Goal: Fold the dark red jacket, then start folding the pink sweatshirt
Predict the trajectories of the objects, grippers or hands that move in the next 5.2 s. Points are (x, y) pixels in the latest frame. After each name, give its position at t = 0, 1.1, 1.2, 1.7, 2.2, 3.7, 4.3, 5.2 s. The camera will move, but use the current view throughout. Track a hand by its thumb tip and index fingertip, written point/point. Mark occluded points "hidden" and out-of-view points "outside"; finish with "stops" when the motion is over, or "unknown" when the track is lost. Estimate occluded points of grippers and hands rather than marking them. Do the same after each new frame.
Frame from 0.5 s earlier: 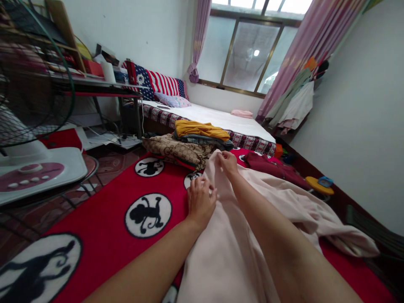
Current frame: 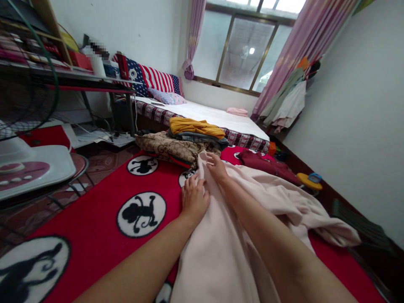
pale pink sweatshirt: (237, 221) (242, 236) (242, 242) (249, 243) (252, 246) (251, 236) (259, 239) (265, 228)
left hand: (205, 191)/(206, 183) (202, 193)/(206, 186) (202, 193)/(206, 186) (201, 185)/(204, 179) (218, 189)/(222, 180) (207, 183)/(211, 180) (204, 181)/(206, 175) (236, 175)/(234, 170)
right hand: (207, 166)/(203, 157) (254, 198)/(243, 189) (245, 229)/(230, 213) outside outside outside outside (185, 268)/(178, 247)

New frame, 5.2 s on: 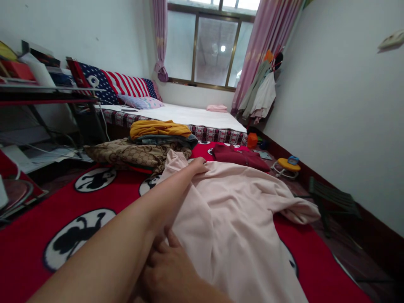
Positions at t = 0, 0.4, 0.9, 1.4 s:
pale pink sweatshirt: (232, 221) (229, 221) (223, 225) (221, 226)
left hand: (207, 171)/(206, 166) (206, 163)/(209, 155) (191, 168)/(193, 167) (178, 173)/(177, 174)
right hand: (129, 291)/(125, 268) outside/(125, 277) outside/(124, 282) (163, 238)/(157, 236)

